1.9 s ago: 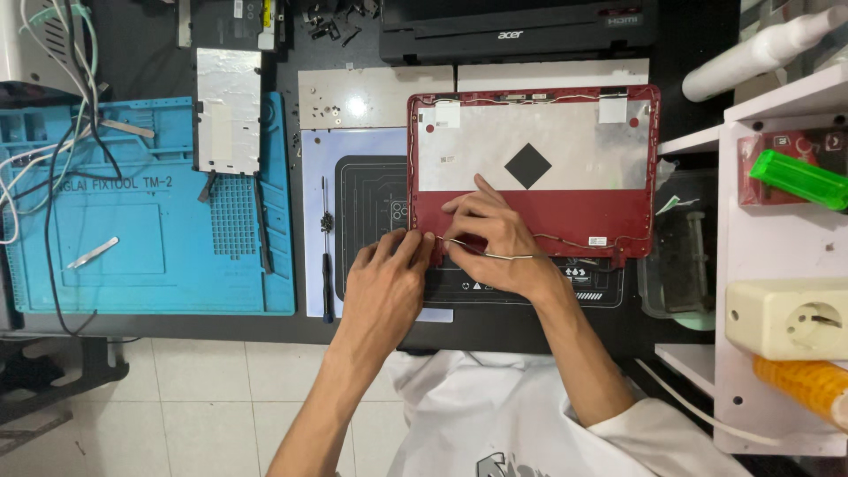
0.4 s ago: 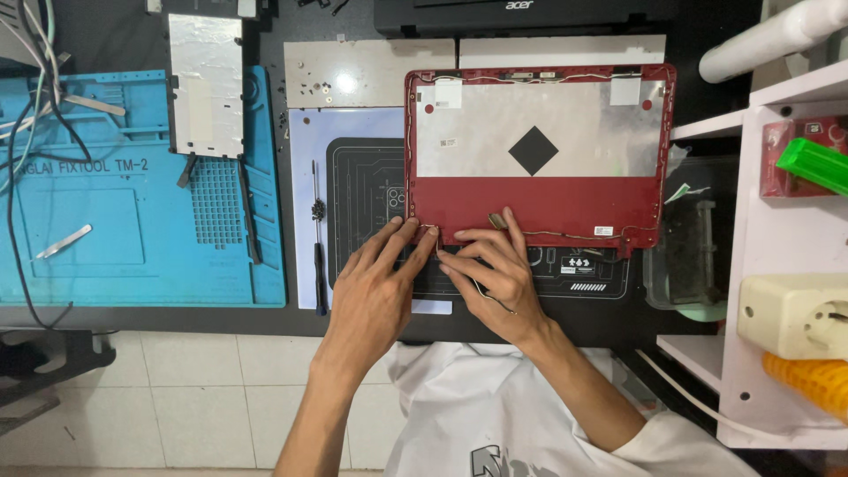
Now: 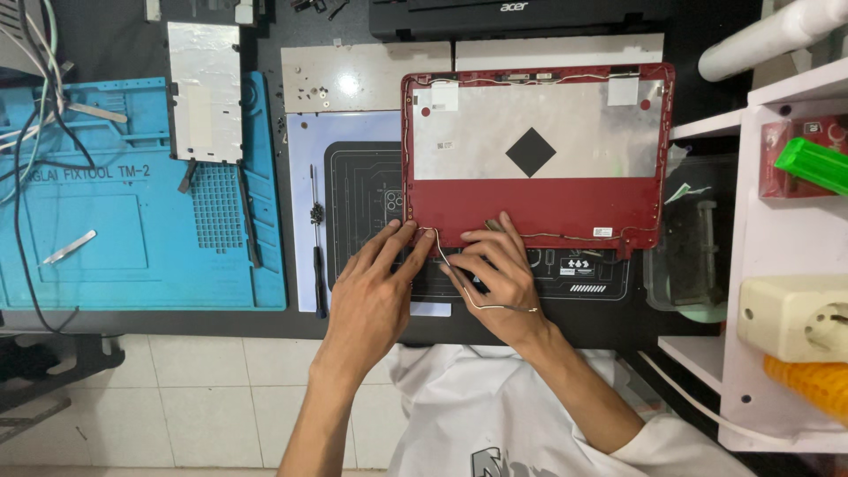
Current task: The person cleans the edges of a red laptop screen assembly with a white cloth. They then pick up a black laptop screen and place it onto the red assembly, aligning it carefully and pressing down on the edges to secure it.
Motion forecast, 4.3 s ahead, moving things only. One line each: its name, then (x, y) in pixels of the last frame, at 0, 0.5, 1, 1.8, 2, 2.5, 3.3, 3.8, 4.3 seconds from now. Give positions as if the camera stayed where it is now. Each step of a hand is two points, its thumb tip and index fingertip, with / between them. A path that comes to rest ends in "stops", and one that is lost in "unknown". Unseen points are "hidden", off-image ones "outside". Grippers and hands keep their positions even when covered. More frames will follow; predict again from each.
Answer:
thin white antenna wire: (472, 301) (466, 306) (459, 298) (469, 276) (472, 267) (474, 267) (474, 262) (471, 267) (478, 260)
left hand: (398, 279)/(427, 228) (399, 280)/(423, 223) (397, 284)/(432, 233) (399, 286)/(430, 240) (399, 284)/(431, 236) (403, 297)/(440, 252) (402, 288)/(430, 237) (405, 278)/(428, 240) (399, 288)/(434, 244)
right hand: (446, 267)/(449, 260) (445, 270)/(440, 253) (443, 276)/(436, 261) (451, 267)/(450, 262) (450, 264)/(451, 258) (453, 257)/(455, 253) (454, 257)/(456, 249) (452, 259)/(453, 252) (489, 270)/(492, 266)

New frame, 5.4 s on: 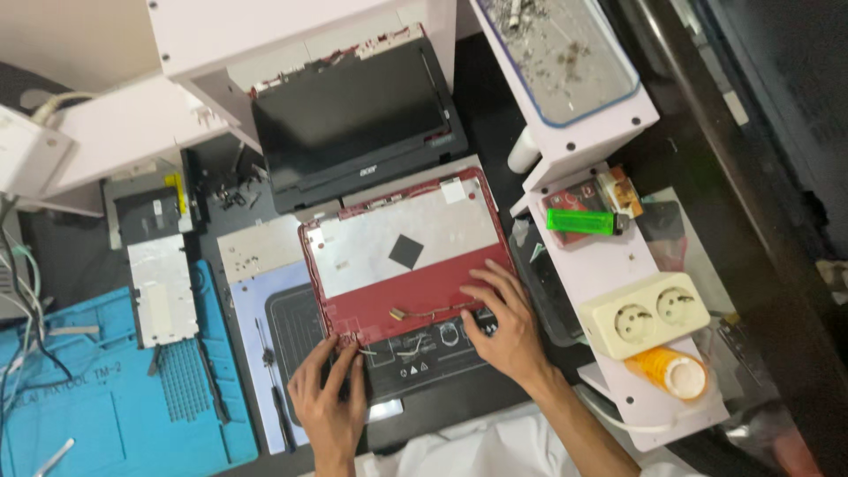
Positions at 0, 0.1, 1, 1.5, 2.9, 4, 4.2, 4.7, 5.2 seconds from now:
left hand: (356, 360)/(352, 344) (355, 355)/(350, 339) (353, 357)/(346, 334) (345, 360)/(333, 334) (249, 370)/(241, 370) (279, 255)/(261, 245) (279, 180)/(236, 184) (302, 178)/(258, 170) (290, 182)/(258, 176)
right hand: (467, 312)/(465, 289) (467, 309)/(465, 289) (453, 307)/(449, 282) (457, 312)/(456, 288) (415, 257)/(411, 237) (406, 262)/(409, 233) (407, 266)/(409, 236) (406, 261)/(408, 232) (409, 146)/(426, 98)

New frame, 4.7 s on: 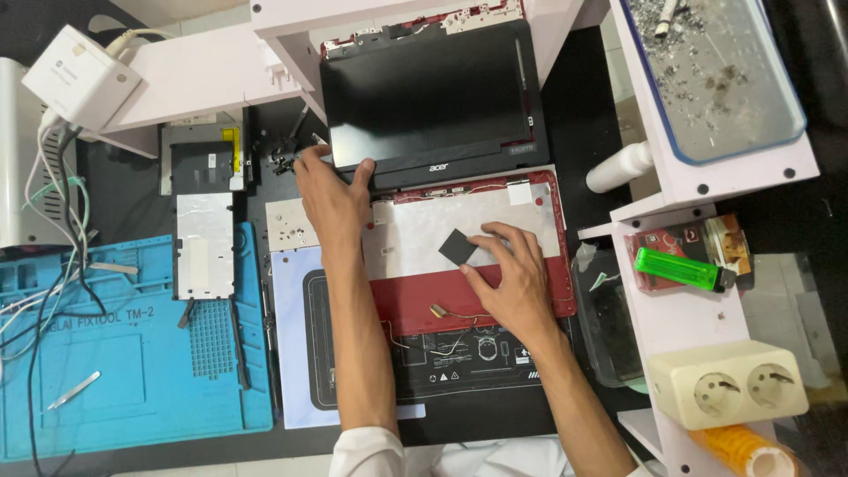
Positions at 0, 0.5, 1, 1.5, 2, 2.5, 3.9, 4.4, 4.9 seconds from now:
black laptop screen panel: (427, 95) (419, 92) (425, 97) (431, 116) (422, 236) (429, 254) (449, 252) stops
left hand: (369, 163)/(327, 149) (357, 166)/(325, 155) (336, 160)/(322, 156) (312, 166)/(310, 158) (328, 289)/(329, 278) (339, 309)/(341, 298) (358, 285)/(360, 281) (354, 283)/(354, 280) (358, 287)/(361, 285)
right hand: (464, 269)/(471, 239) (493, 151)/(523, 102) (511, 124)/(540, 82) (516, 152)/(566, 100) (516, 277)/(556, 238) (470, 351)/(461, 329) (542, 300)/(576, 264) stops

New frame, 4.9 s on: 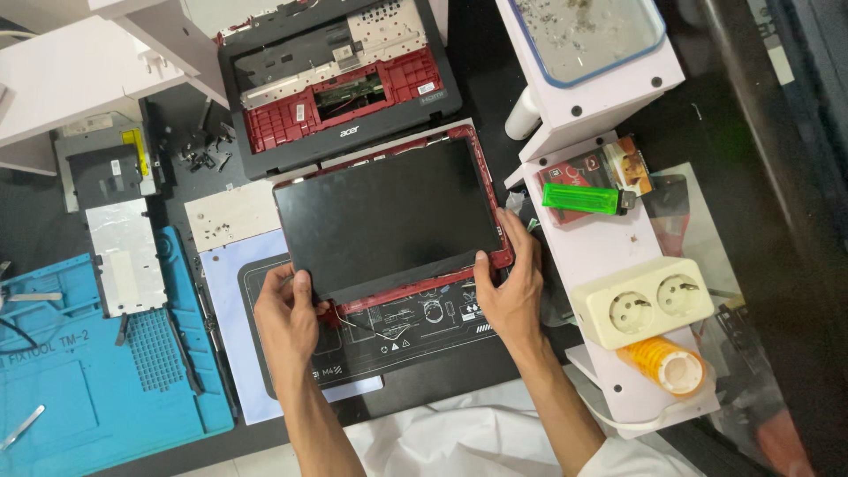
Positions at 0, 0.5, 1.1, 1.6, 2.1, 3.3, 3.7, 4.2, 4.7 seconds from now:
left hand: (301, 272)/(305, 271) (304, 273)/(307, 272) (331, 277)/(291, 256) (367, 288)/(302, 255) (389, 271)/(346, 233) (368, 296)/(308, 239) (366, 293)/(310, 236) (359, 290)/(314, 238) (363, 299)/(312, 238)
right hand: (484, 255)/(509, 213) (485, 257)/(510, 214) (479, 255)/(512, 213) (472, 252)/(508, 212) (473, 252)/(497, 214) (467, 266)/(485, 219) (466, 265)/(488, 219) (471, 259)/(484, 226) (458, 275)/(458, 269)

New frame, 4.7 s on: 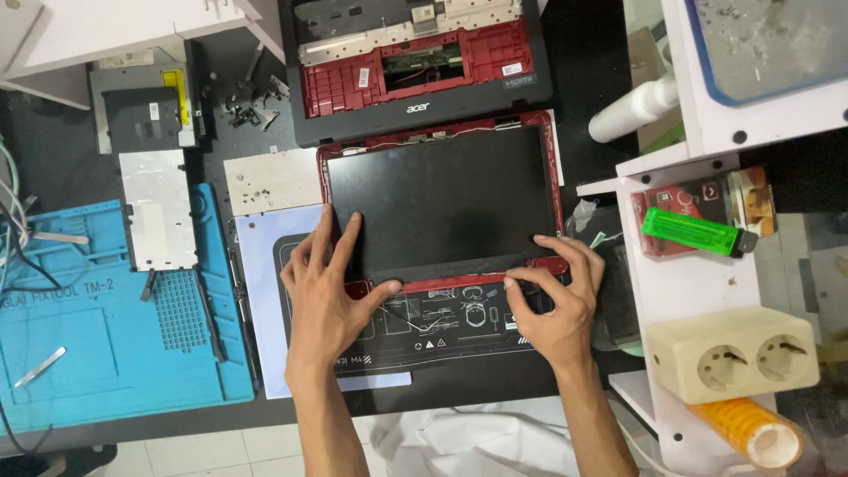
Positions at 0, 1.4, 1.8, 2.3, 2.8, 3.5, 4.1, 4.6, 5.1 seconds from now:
thin white antenna wire: (415, 326) (415, 326) (415, 326) (415, 326) (415, 326) (415, 326) (415, 326) (390, 307) (383, 308)
left hand: (404, 292)/(357, 219) (419, 293)/(412, 249) (478, 308)/(473, 263) (483, 315)/(478, 272) (478, 316)/(471, 276) (481, 318)/(474, 283) (482, 294)/(478, 275) (482, 289)/(484, 280) (484, 290)/(480, 286)
right hand: (511, 282)/(514, 276) (511, 270)/(529, 248) (512, 274)/(525, 251) (511, 274)/(523, 261) (500, 281)/(503, 272) (500, 282)/(504, 277) (499, 279)/(505, 275) (502, 282)/(510, 270) (499, 283)/(509, 278)

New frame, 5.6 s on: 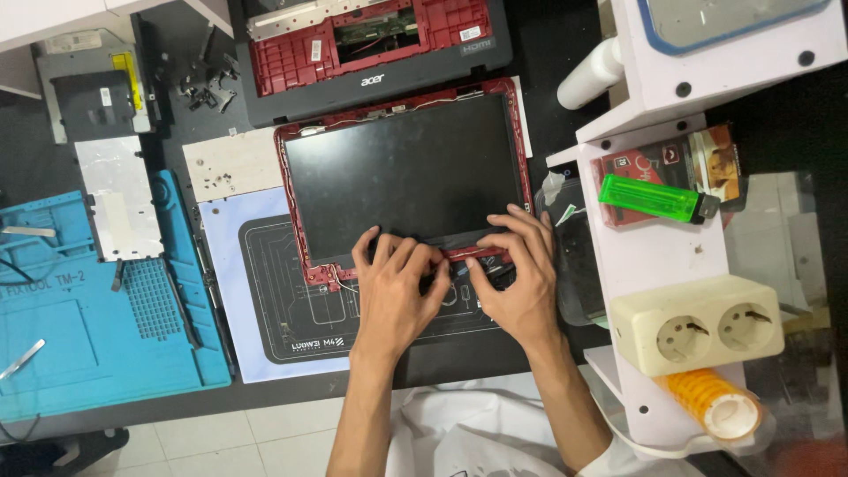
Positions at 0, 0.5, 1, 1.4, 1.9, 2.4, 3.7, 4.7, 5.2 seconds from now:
thin white antenna wire: (350, 289) (348, 289) (346, 291) (348, 298) (351, 296) (441, 265) (432, 270) (423, 269) (420, 265)
left hand: (445, 262)/(437, 263) (444, 258)/(447, 250) (441, 269)/(448, 260) (441, 269)/(442, 260) (443, 256)/(442, 251) (419, 268)/(431, 259) (415, 267)/(426, 257) (416, 277)/(410, 274) (420, 275)/(418, 263)
right hand: (473, 259)/(483, 246) (471, 259)/(487, 246) (473, 261)/(475, 254) (478, 264)/(464, 259) (481, 270)/(462, 262) (484, 270)/(458, 258) (449, 259)/(454, 260) (441, 253)/(453, 256) (437, 259)/(452, 260)

